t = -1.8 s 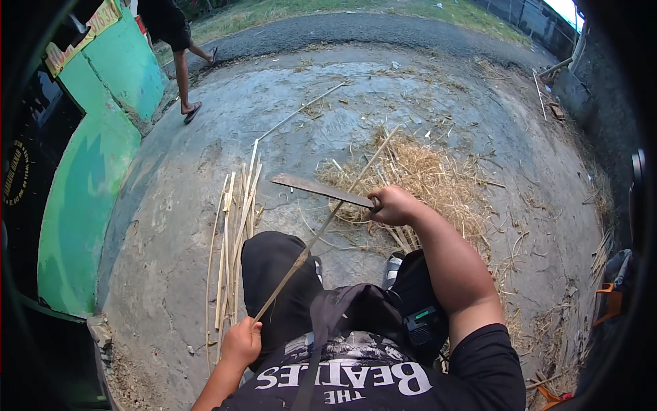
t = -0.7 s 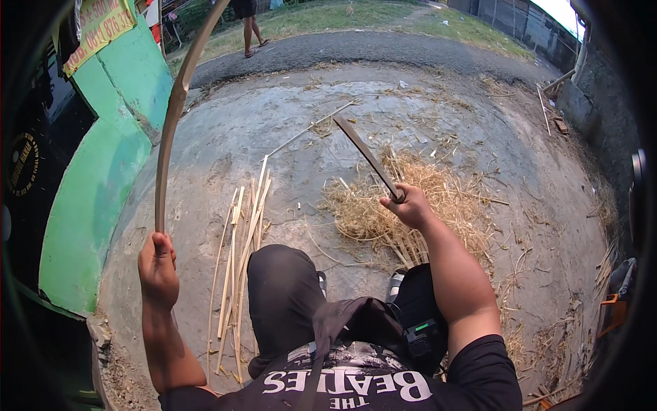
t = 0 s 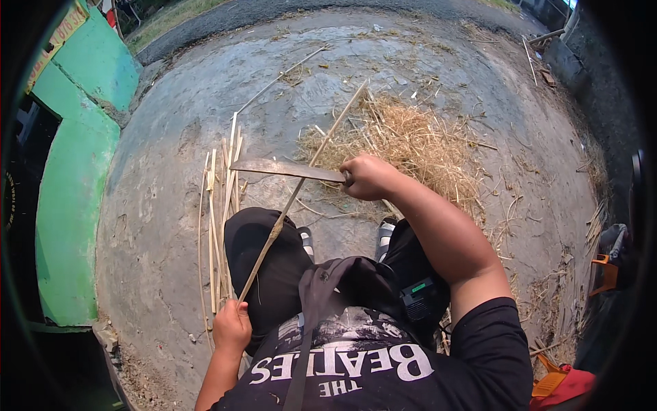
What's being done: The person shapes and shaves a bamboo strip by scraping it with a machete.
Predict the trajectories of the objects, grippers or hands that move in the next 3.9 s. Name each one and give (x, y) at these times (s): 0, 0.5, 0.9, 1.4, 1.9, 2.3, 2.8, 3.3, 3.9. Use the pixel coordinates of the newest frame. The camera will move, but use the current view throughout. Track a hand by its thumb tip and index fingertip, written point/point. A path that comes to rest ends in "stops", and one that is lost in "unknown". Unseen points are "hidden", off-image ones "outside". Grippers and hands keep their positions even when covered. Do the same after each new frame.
machete with wooden handle: (296, 171) (306, 157) (306, 162) (290, 167) (321, 138) (322, 142) (320, 135) (302, 175) (327, 138)
long bamboo strip with a knot: (292, 199) (296, 200) (301, 198) (295, 197) (302, 199) (293, 208) (293, 211) stops
left hand: (245, 303)/(239, 310) (243, 304)/(237, 311) (242, 298)/(235, 306) (243, 298)/(236, 305) (241, 301)/(232, 307) (236, 312)/(229, 319) (234, 310)/(227, 317) (228, 318)/(224, 323) (228, 320)/(223, 325)
right hand: (347, 189)/(344, 181) (357, 179)/(354, 173) (358, 183)/(355, 179) (346, 185)/(341, 181) (367, 167)/(365, 164) (370, 169)/(368, 166) (368, 167)/(365, 164) (359, 179)/(356, 174) (373, 168)/(373, 167)

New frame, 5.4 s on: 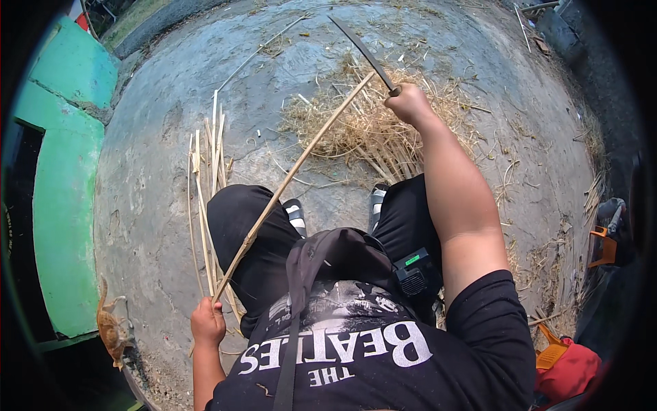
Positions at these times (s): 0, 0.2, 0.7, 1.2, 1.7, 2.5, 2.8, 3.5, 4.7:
machete with wooden handle: (371, 59) (400, 53) (282, 121) (282, 130) (278, 121) (301, 93) (264, 151) (268, 150) (280, 127)
long bamboo strip with a knot: (282, 187) (274, 180) (270, 161) (273, 157) (276, 158) (284, 162) (281, 164) (282, 163) (287, 162)
left hand: (220, 301)/(215, 304) (221, 303)/(219, 309) (232, 287)/(238, 302) (233, 283)/(240, 297) (236, 273)/(235, 291) (235, 270)/(231, 286) (234, 275)/(231, 290) (233, 272)/(231, 287) (236, 271)/(230, 279)
right hand: (388, 102)/(393, 99) (388, 93)/(393, 95) (331, 141)/(340, 129) (342, 128)/(345, 115) (335, 137)/(333, 133) (346, 124)/(346, 120) (325, 152)/(324, 148) (327, 157)/(326, 152) (336, 143)/(336, 138)

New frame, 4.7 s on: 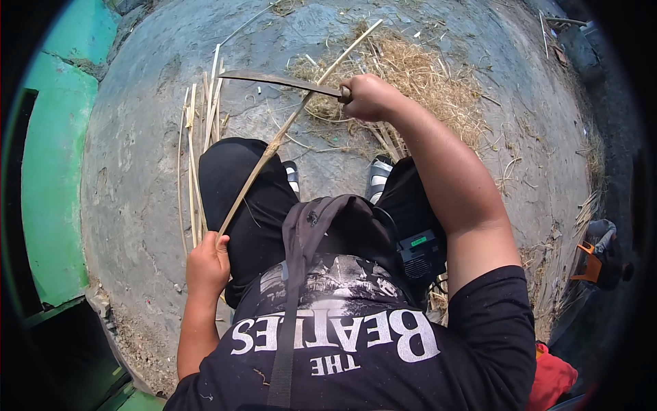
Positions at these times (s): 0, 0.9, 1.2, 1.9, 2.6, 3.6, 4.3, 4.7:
machete with wooden handle: (288, 82) (280, 95) (289, 75) (288, 80) (311, 58) (287, 74) (302, 56) (331, 31)
long bamboo strip with a knot: (292, 120) (297, 127) (293, 120) (290, 119) (293, 113) (261, 137) (266, 135) (269, 139)
left hand: (225, 233)/(217, 242) (226, 237)/(218, 246) (224, 235)/(216, 247) (224, 235)/(217, 244) (224, 233)/(217, 243) (211, 270)/(207, 276) (209, 267)/(204, 268) (209, 264)/(205, 266)
right hand: (347, 106)/(347, 100) (351, 105)/(350, 101) (352, 98)/(350, 93) (352, 100)/(349, 97) (366, 83)/(362, 81) (353, 94)/(350, 90) (368, 81)/(367, 78) (386, 67)/(386, 67)

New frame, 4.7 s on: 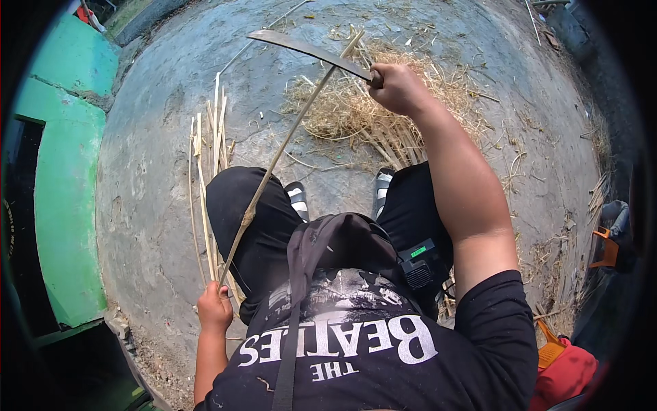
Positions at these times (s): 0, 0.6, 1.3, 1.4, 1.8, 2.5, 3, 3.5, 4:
machete with wooden handle: (318, 53) (309, 69) (273, 136) (296, 84) (307, 76) (281, 105) (281, 113) (267, 134) (294, 89)
long bamboo strip with a knot: (273, 163) (281, 165) (279, 144) (279, 141) (286, 146) (286, 142) (289, 147) stops
left hand: (224, 285)/(220, 287) (224, 285)/(220, 289) (236, 265)/(239, 282) (237, 266)/(239, 281) (239, 263)/(238, 277) stops
right hand: (375, 82)/(375, 82) (375, 82)/(376, 82) (339, 127)/(334, 124) (348, 113)/(345, 110) (350, 109)/(348, 107) (339, 127)/(334, 123) (340, 128)/(336, 125) (337, 134)/(332, 129) (345, 113)/(343, 110)

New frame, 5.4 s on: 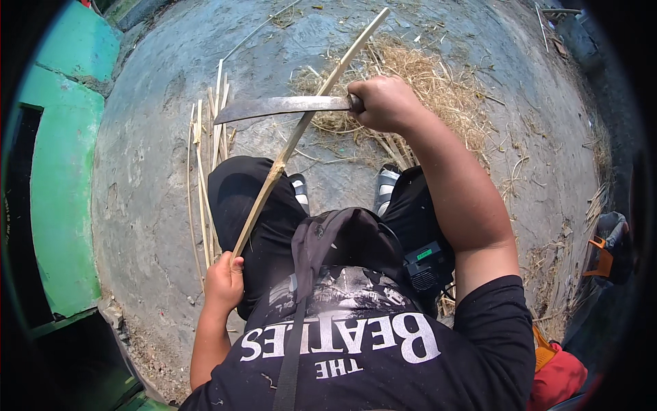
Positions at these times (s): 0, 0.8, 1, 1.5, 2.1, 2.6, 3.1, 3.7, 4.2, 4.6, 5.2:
machete with wooden handle: (292, 104) (283, 128) (314, 60) (285, 95) (267, 146) (276, 112) (277, 100) (263, 139) (302, 78) (321, 62) (290, 88)
long bamboo strip with a knot: (299, 130) (290, 138) (292, 133) (283, 130) (285, 127) (279, 128) (275, 126) (273, 135) (280, 134) (287, 138) (291, 138)
right hand: (359, 109)/(360, 106) (357, 113)/(359, 106) (368, 90)/(369, 86) (355, 102)/(357, 98) (341, 119)/(346, 114) (343, 113)/(352, 107) (342, 119)/(346, 113) (335, 130)/(336, 123) (359, 108)/(357, 101) (367, 97)/(368, 92) (353, 106)/(355, 103)

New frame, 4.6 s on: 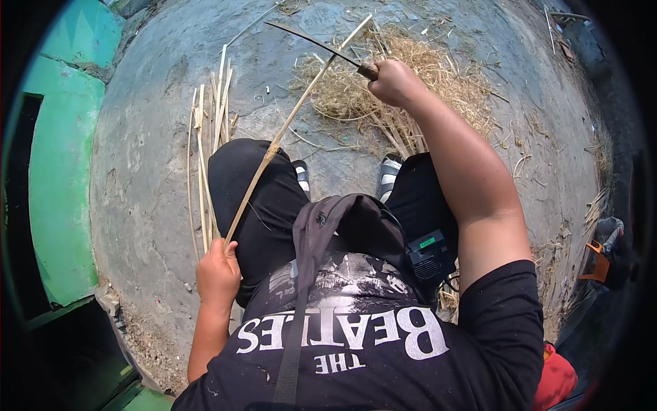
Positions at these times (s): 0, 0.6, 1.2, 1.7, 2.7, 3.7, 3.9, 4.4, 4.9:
machete with wooden handle: (325, 46) (293, 71) (275, 111) (279, 106) (279, 92) (323, 35) (284, 77) (268, 116) (290, 101)
long bamboo strip with a knot: (288, 122) (292, 122) (292, 119) (291, 118) (290, 111) (285, 107) (283, 109) (292, 103) (296, 117)
right hand: (372, 83)/(372, 78) (358, 91)/(360, 88) (349, 91)/(354, 87) (353, 88)/(361, 83) (353, 82)/(358, 79) (372, 71)/(370, 69) (356, 93)/(354, 86) (345, 101)/(349, 97) (365, 90)/(368, 87)

